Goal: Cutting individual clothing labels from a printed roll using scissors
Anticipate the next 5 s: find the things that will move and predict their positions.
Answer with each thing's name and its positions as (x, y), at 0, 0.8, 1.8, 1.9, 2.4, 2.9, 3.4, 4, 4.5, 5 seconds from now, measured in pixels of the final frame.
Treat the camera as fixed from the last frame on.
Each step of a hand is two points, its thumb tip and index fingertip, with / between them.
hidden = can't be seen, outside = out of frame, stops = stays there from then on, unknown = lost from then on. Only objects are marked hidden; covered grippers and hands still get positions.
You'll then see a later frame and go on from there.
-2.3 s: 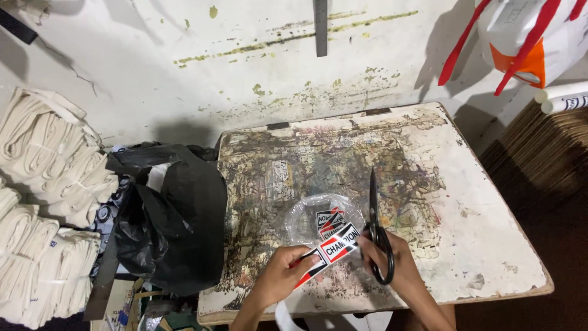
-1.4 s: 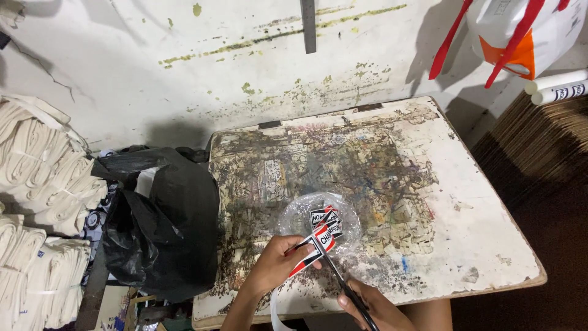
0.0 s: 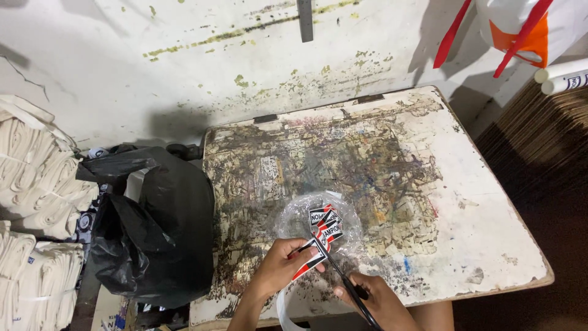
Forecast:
black scissors: (344, 278) (338, 247) (355, 295) (347, 289) (343, 286) (344, 282) (344, 275) (346, 247) (370, 232) (356, 259)
short Champion label strip: (307, 258) (310, 264) (301, 255) (302, 254) (305, 257) (309, 260) (312, 260) (313, 259) (316, 260) (307, 243)
left hand: (316, 253)/(324, 252) (322, 253)/(325, 260) (310, 248)/(319, 243) (310, 247)/(320, 242) (315, 250)/(324, 254) (318, 253)/(326, 251) (323, 253)/(332, 254) (323, 252)/(327, 252) (316, 265)/(321, 261) (312, 242)/(322, 237)
right hand: (335, 290)/(358, 298) (327, 257)/(337, 275) (358, 316)/(363, 303) (354, 313)/(356, 300) (340, 297)/(325, 284) (340, 296)/(352, 303) (339, 289)/(354, 295) (333, 261)/(338, 271) (353, 242)/(354, 250) unknown

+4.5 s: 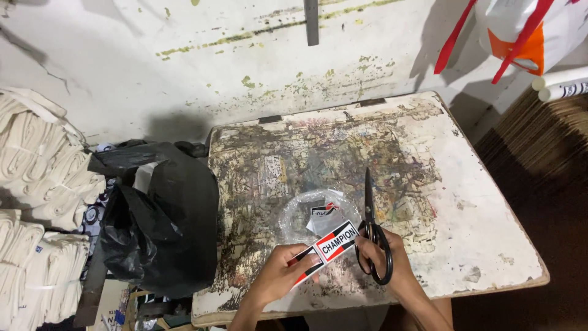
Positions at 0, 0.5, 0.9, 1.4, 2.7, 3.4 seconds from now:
black scissors: (371, 227) (357, 253) (346, 274) (346, 274) (407, 256) (408, 229)
short Champion label strip: (318, 254) (310, 237) (311, 243) (310, 244) (320, 210) hidden
left hand: (319, 258)/(323, 255) (315, 235)/(324, 231) (320, 240)/(330, 241) (320, 241)/(328, 236) (330, 217)/(313, 212) (300, 215)/(293, 206)

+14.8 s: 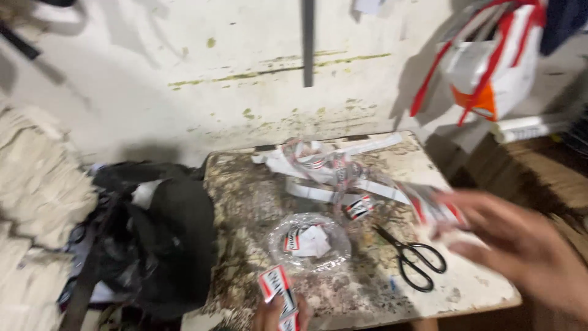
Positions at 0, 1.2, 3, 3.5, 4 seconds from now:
long Champion label strip: (279, 296) (287, 279) (313, 316) (330, 321) (351, 326)
left hand: (284, 310)/(281, 296) (308, 294)/(297, 281) outside unknown
right hand: (454, 242)/(437, 207) (305, 296)/(295, 268) (325, 289)/(324, 300) (342, 289)/(335, 275) (427, 275)/(427, 255)

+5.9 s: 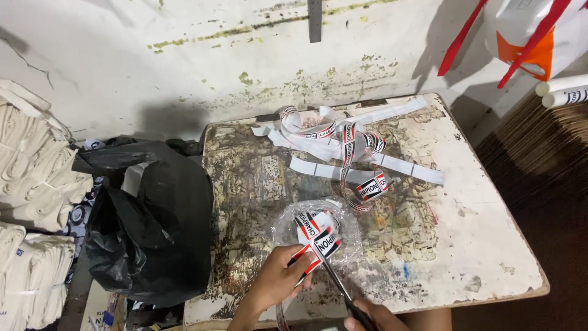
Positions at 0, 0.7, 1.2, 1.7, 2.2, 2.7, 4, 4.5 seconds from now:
black scissors: (344, 292) (346, 292) (348, 296) (346, 292) (338, 279) (340, 256) (369, 239) (367, 245)
long Champion label strip: (308, 258) (308, 262) (309, 265) (310, 268) (310, 271) (309, 288) (309, 273) (312, 275)
left hand: (315, 255)/(317, 269) (316, 260)/(321, 270) (317, 262)/(318, 276) (320, 264)/(320, 279) (320, 265)/(318, 281) (323, 280)/(326, 287) (307, 277)/(314, 283) (310, 280)/(316, 281)
right hand: (346, 320)/(348, 305) (344, 311)/(355, 319) (345, 312)/(362, 320) (339, 304)/(363, 310) (337, 298)/(359, 304) (330, 272)/(331, 277) (352, 250)/(352, 256) (350, 259)/(367, 283)

